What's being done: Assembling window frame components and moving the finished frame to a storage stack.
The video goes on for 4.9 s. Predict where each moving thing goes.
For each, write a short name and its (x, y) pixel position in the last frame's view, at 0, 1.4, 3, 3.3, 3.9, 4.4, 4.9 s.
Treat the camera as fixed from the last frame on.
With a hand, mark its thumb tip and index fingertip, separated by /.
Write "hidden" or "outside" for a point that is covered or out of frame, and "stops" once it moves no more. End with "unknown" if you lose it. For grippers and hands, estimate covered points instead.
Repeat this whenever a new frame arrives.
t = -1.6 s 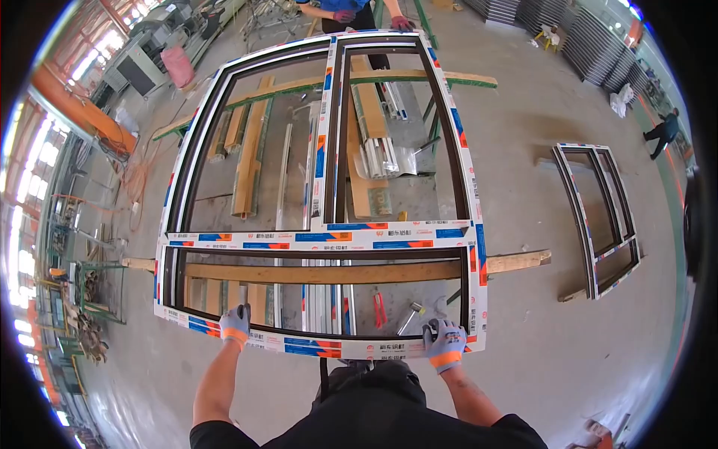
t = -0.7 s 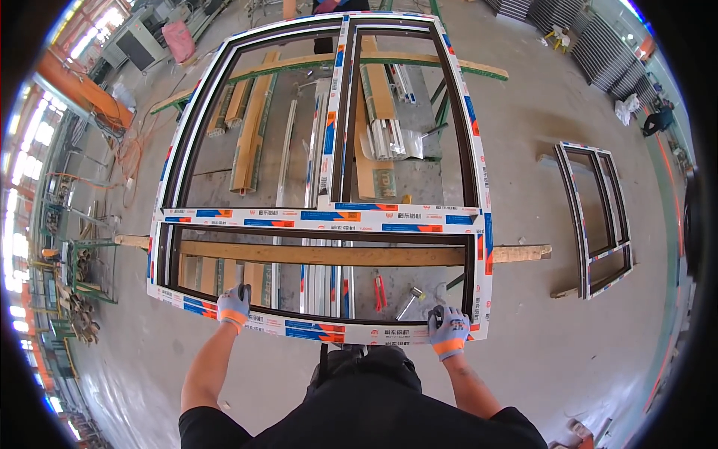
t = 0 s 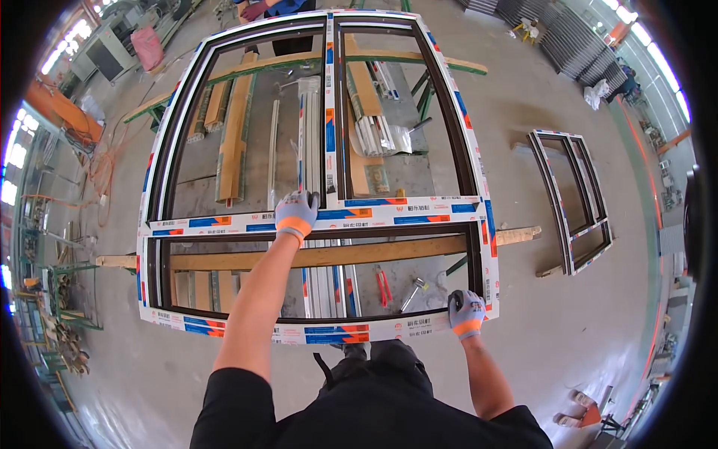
white trim strip with printed film: hidden hidden hidden hidden (365, 84) (350, 83) (347, 79)
white trim strip with printed film: hidden (372, 119) (383, 147) stops
left hand: (313, 196)/(306, 197) (317, 172)/(314, 167) (323, 177)/(317, 178) (321, 182)/(313, 185) stops
right hand: (453, 299)/(456, 295) (369, 130)/(374, 129) (386, 150)/(393, 154) (398, 156)/(396, 160) (388, 147)/(390, 149) (340, 162)/(352, 159) (340, 164)/(352, 162)

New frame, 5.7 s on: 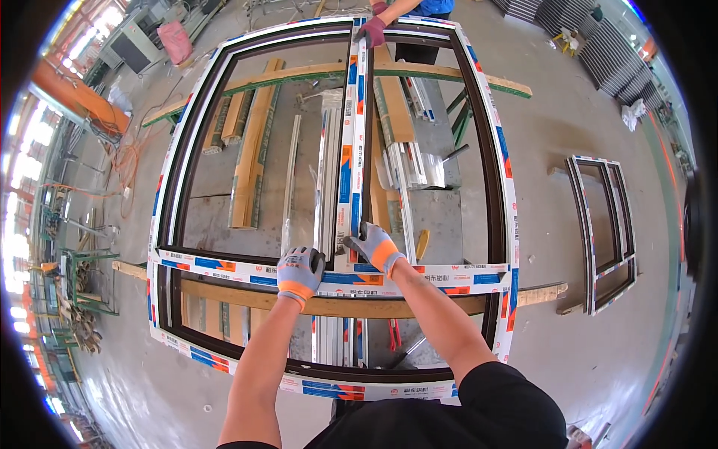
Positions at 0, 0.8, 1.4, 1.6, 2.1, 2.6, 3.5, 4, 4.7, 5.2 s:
white trim strip with printed film: (359, 132) (369, 111) (220, 79) stops
white trim strip with printed film: (405, 213) (405, 213) (405, 213) (405, 213) (398, 196) (403, 205) (405, 118) (320, 115) (404, 121) (438, 295)
white trim strip with printed film: hidden hidden hidden hidden hidden (413, 213) (414, 126) (329, 108) (406, 132) (514, 154)
left hand: (319, 258)/(312, 256) (321, 258)/(313, 256) (319, 252)/(314, 251) (320, 248)/(317, 242) (317, 246)/(315, 237) (316, 246)/(314, 239) (318, 249)/(314, 247) (326, 255)/(321, 251) (321, 259)/(315, 259) (316, 282)/(298, 260)
right hand: (345, 239)/(361, 233) (362, 219)/(364, 223) (406, 228)/(411, 225) (408, 217)/(414, 214) (404, 212)/(416, 208) (415, 247)/(428, 251) (414, 139)/(416, 141) (248, 144)/(251, 133) (416, 128)/(422, 134) (402, 228)/(404, 222)

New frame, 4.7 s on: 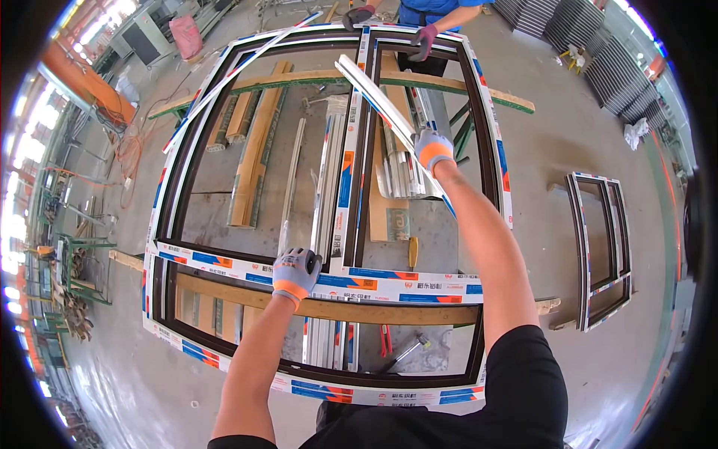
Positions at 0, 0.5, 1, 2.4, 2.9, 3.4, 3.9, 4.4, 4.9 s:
white trim strip with printed film: (404, 129) (427, 233) (351, 234) (373, 146) (365, 147) (352, 156) (358, 150) (364, 130) (366, 130)
white trim strip with printed film: (406, 140) (472, 123) stops
left hand: (317, 260)/(311, 259) (311, 281)/(294, 258) (305, 387)/(296, 376) (320, 265)/(316, 260) (313, 254)/(308, 251) (311, 263)/(305, 260) (361, 201)/(336, 163) (365, 197)/(340, 159) (361, 191)/(339, 162)
right hand: (416, 137)/(422, 143) (397, 232)/(399, 226) (335, 381)/(346, 366) (362, 219)/(382, 210) (350, 209)/(366, 210) (327, 220)/(351, 215) (345, 226)/(349, 226) (381, 170)/(382, 165) (351, 84)/(380, 77)

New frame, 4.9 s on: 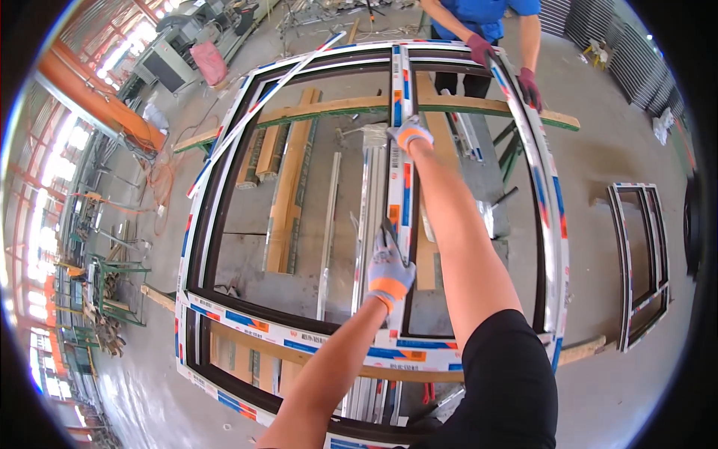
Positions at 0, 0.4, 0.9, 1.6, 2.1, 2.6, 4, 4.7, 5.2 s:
white trim strip with printed film: (407, 174) (404, 171) (403, 171) (409, 186) (410, 201) stops
white trim strip with printed film: (535, 168) (535, 168) (535, 168) (535, 168) (572, 230) (599, 290) hidden hidden hidden
left hand: (409, 265)/(382, 232) (406, 257)/(381, 225) (406, 255)/(382, 225) (412, 255)/(389, 221) (417, 265)/(392, 235) (489, 299)/(487, 285) (503, 373)/(501, 359) (315, 352)/(310, 347) (316, 354)/(310, 349)
right hand: (387, 128)/(419, 115) (389, 119)/(398, 118) (384, 107)/(403, 101) (387, 131)/(395, 125) (551, 317)/(573, 298) (561, 335)/(568, 333) (558, 347)/(569, 339) (552, 367)/(561, 362) (553, 368)/(560, 365)

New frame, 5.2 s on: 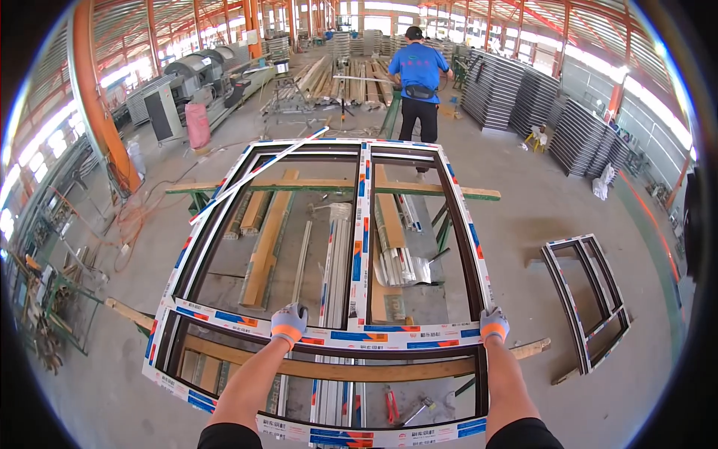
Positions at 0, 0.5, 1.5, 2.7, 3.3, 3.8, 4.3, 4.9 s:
left hand: (305, 310)/(299, 312) (303, 311)/(297, 313) (301, 311)/(298, 312) (302, 311)/(296, 311) (302, 312)/(296, 312) (303, 310)/(297, 311) (304, 311)/(298, 310) (380, 302)/(382, 298)

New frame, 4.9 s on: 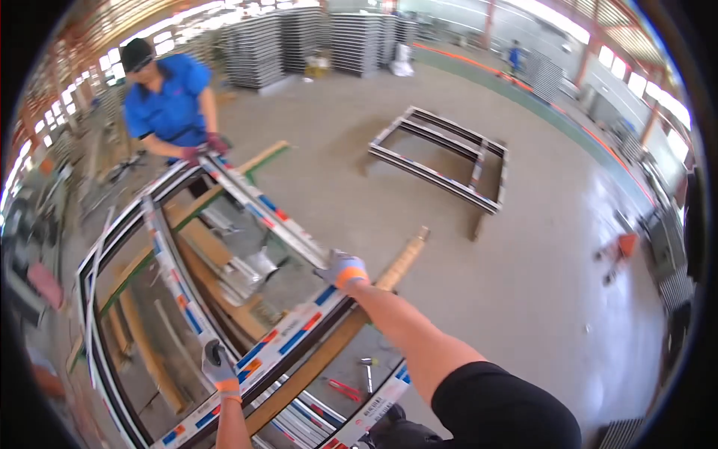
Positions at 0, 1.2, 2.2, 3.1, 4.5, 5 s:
white trim strip with printed film: (264, 213) (280, 205) (274, 216) (273, 212) (299, 200) (290, 203)
left hand: (223, 349)/(223, 343) (325, 244)/(327, 253) (324, 254)/(326, 258) (325, 246)/(314, 252) (351, 239)/(336, 246) (336, 241)/(329, 238)
right hand: (318, 270)/(335, 259) (329, 262)/(342, 253) (325, 261)/(335, 258) (319, 262)/(330, 259) (357, 250)/(363, 246) (358, 243)/(358, 240)

